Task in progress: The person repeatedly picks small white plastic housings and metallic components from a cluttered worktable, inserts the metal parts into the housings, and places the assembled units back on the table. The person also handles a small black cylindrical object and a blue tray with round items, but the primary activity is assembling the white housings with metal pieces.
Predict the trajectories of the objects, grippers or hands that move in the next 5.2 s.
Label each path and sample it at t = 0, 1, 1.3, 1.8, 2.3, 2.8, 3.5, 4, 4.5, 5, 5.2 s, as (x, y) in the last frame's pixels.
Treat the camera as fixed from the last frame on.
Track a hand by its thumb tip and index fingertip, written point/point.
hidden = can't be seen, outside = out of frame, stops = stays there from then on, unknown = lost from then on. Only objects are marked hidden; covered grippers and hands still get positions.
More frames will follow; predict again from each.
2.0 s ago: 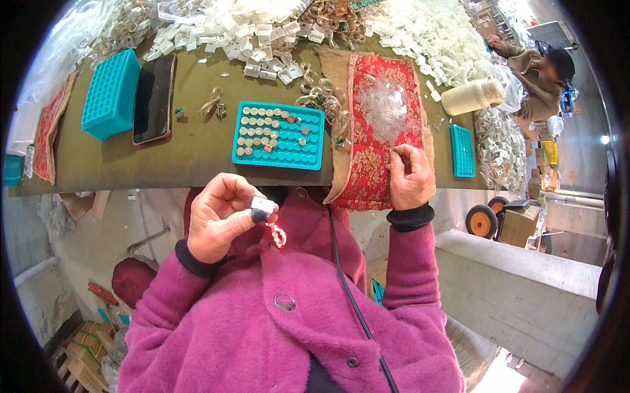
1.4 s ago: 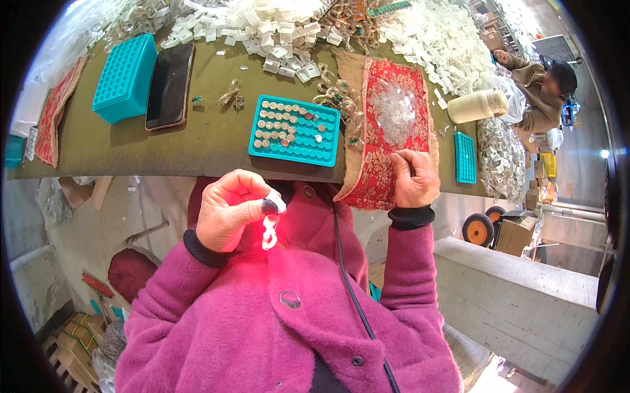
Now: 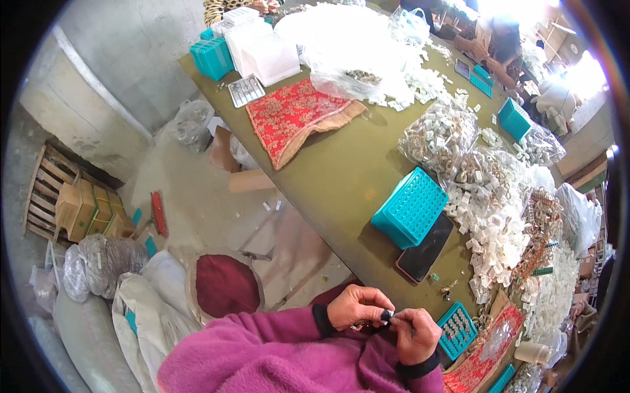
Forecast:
white plastic housing with red LED wire attached: (387, 315) (399, 332) (403, 339) (403, 349) (502, 272) hidden hidden hidden hidden hidden hidden
coiled LED wire with small circuit board: (448, 291) (448, 291) (448, 291) (448, 291) (448, 291) (444, 284) (416, 357) (404, 354) (405, 354) (402, 362) (412, 362)
left hand: (385, 314)/(390, 312) (396, 331)/(401, 329) (402, 338)/(407, 335) (401, 346)/(409, 338) (501, 278)/(509, 262) (426, 268)/(443, 265) (405, 350)/(420, 340) (453, 273)/(471, 268) (397, 327)/(421, 318) (451, 272)/(454, 270) (444, 261)/(446, 259)
right hand: (399, 319)/(400, 318) (404, 338)/(407, 337) (409, 342)/(412, 344) (414, 351)/(418, 350) (428, 362)/(435, 361) (428, 361)/(433, 360) (394, 364)/(431, 332) (406, 358)/(411, 353) (408, 359)/(412, 354) (404, 366)/(409, 362) (411, 365)/(413, 362)

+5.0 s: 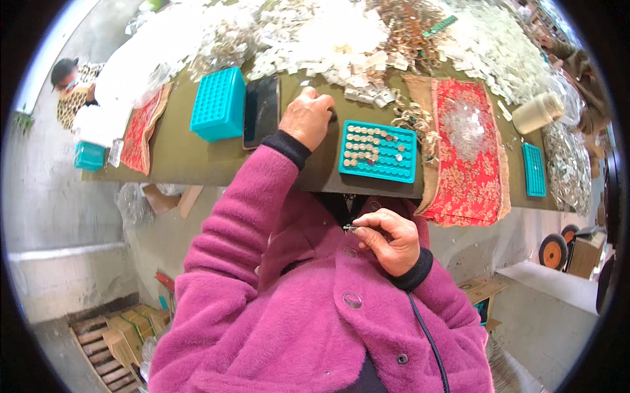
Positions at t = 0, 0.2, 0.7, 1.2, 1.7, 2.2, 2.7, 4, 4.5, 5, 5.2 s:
coiled LED wire with small circuit board: (351, 228) (355, 221) (365, 233) (386, 225) (361, 225) (350, 228) (356, 227) (361, 188) (338, 209) (280, 209) (272, 199)
white hinged plastic housing: hidden hidden hidden hidden hidden hidden hidden (328, 180) (300, 192) (249, 207) (236, 204)
left hand: (324, 109)/(325, 104) (317, 108)/(318, 104) (338, 86)/(347, 87) (372, 211)/(379, 195) (338, 224)/(352, 214) (335, 228)/(345, 220) (344, 226)/(355, 218) (331, 191)/(328, 172) (308, 199)/(305, 182) (254, 211)/(251, 198) (239, 207)/(238, 195)
right hand: (358, 231)/(357, 223) (362, 224)/(360, 219) (354, 229)/(357, 222) (381, 226)/(384, 219) (363, 231)/(364, 224) (359, 230)/(358, 226) (359, 225)/(359, 207) (360, 190)/(361, 180) (341, 174)/(334, 159) (318, 154)/(327, 132) (309, 198)/(309, 175)

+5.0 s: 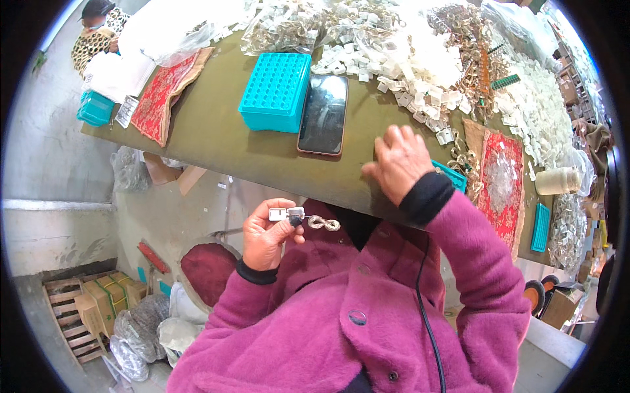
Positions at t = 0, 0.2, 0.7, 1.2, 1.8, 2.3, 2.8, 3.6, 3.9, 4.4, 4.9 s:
coiled LED wire with small circuit board: (323, 223) (317, 211) (350, 220) (392, 247) (409, 245) (405, 266) (406, 236) (409, 245) (404, 258) (399, 263) (395, 250)
white hinged plastic housing: (286, 213) (272, 207) (311, 209) (341, 233) (365, 242) (377, 233) (379, 225) (402, 224) (401, 228) (401, 232) (392, 228)
left hand: (292, 218)/(290, 204) (276, 211)/(275, 196) (319, 219)/(314, 199) (349, 244)/(346, 221) (361, 245)/(377, 232) (374, 242)/(382, 228) (377, 237)/(387, 226) (398, 245)/(404, 223) (399, 248)/(405, 229) (395, 253)/(404, 234) (386, 240)/(397, 232)
right hand: (367, 172)/(382, 152) (353, 216)/(360, 194) (546, 321)/(540, 327) (369, 241)/(374, 234) (376, 240)/(384, 229) (396, 242)/(392, 246) (443, 203)/(450, 198) (427, 235)/(432, 222) (419, 250)/(419, 231) (411, 248)/(415, 239) (449, 198)/(451, 188)

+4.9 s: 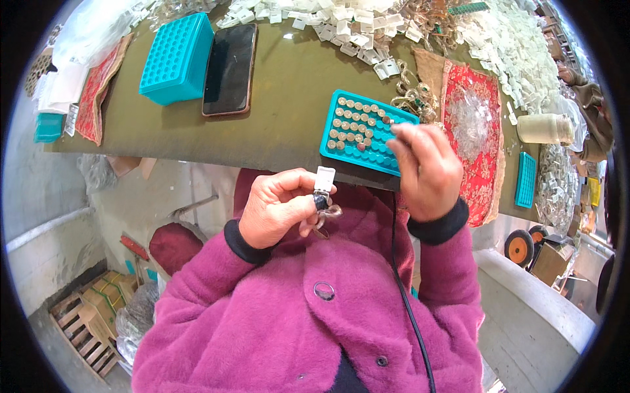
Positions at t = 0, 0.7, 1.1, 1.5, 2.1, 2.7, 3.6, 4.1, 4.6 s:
coiled LED wire with small circuit board: (330, 213) (334, 219) (331, 230) (332, 229) hidden hidden (347, 223) (343, 235) (310, 242)
white hinged plastic housing: (323, 187) (328, 179) (335, 197) (322, 202) (319, 212) (329, 223) (334, 202) (342, 201) (327, 210)
left hand: (317, 202)/(331, 191) (317, 196)/(332, 178) (323, 219)/(332, 198) (317, 218)/(324, 207) (316, 225)/(322, 195) (319, 228)/(335, 215) (319, 206)/(335, 201) (335, 206)/(332, 188) (308, 204)/(323, 190)
right hand: (396, 144)/(395, 132) (344, 205)/(342, 190) (339, 218)/(348, 199) (337, 211)/(340, 186) (327, 225)/(322, 229) (334, 229)/(330, 235) (446, 188)/(451, 186) (411, 190)/(416, 184) (343, 207)/(348, 203)

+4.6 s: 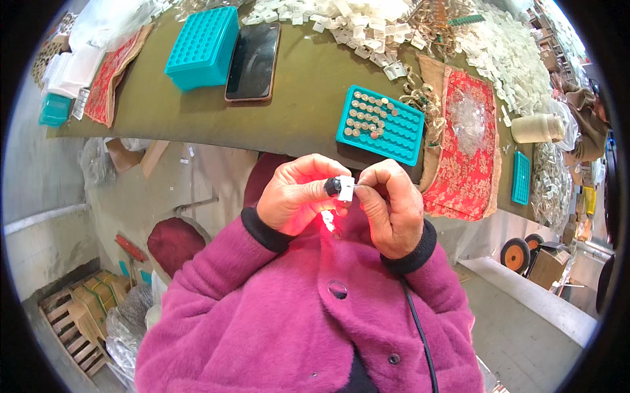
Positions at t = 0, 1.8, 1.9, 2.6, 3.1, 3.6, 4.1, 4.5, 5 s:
coiled LED wire with small circuit board: hidden hidden hidden hidden hidden hidden (318, 86) (313, 131) (329, 217)
left hand: (328, 182)/(341, 171) outside outside outside (360, 46)/(370, 44) (344, 55)/(359, 49) (291, 72)/(291, 67) (301, 175)/(303, 170) (296, 178)/(318, 162)
right hand: (359, 188)/(365, 182) (425, 167)/(428, 164) (425, 167)/(428, 164) (422, 166)/(426, 163) (422, 164)/(427, 160) (423, 162)/(428, 157) (408, 180)/(404, 170) (326, 166)/(316, 139) (321, 184)/(316, 174)

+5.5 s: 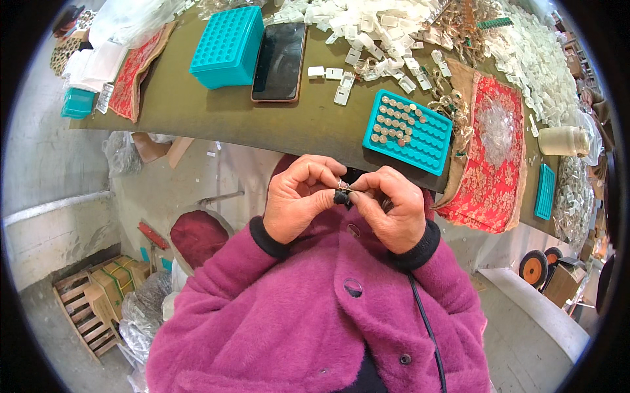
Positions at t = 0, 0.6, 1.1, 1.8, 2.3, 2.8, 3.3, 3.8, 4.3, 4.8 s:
coiled LED wire with small circuit board: (379, 204) (376, 223) (390, 216) (388, 190) (375, 196) (382, 222) (386, 223) (394, 228) (377, 172) (383, 176)
white hinged plastic housing: (345, 88) (345, 88) (347, 86) (353, 183) (354, 190) (352, 190) (359, 199) (363, 191) (349, 168) (363, 167)
left hand: (338, 193)/(337, 179) (345, 197)/(345, 188) (346, 108)/(348, 85) (350, 194)/(361, 176) (354, 200)/(358, 178) (356, 205)/(358, 178) (358, 205)/(366, 188) (360, 199)/(366, 184) (355, 184)/(358, 166) (366, 181)/(375, 163)
right hand: (356, 198)/(359, 188) (368, 197)/(364, 198) (384, 195)/(385, 185) (385, 196)/(394, 184) (372, 197)/(378, 186) (376, 202)/(379, 191) (374, 201)/(382, 196) (383, 203)/(383, 200) (403, 148)/(410, 136) (413, 150)/(415, 139)

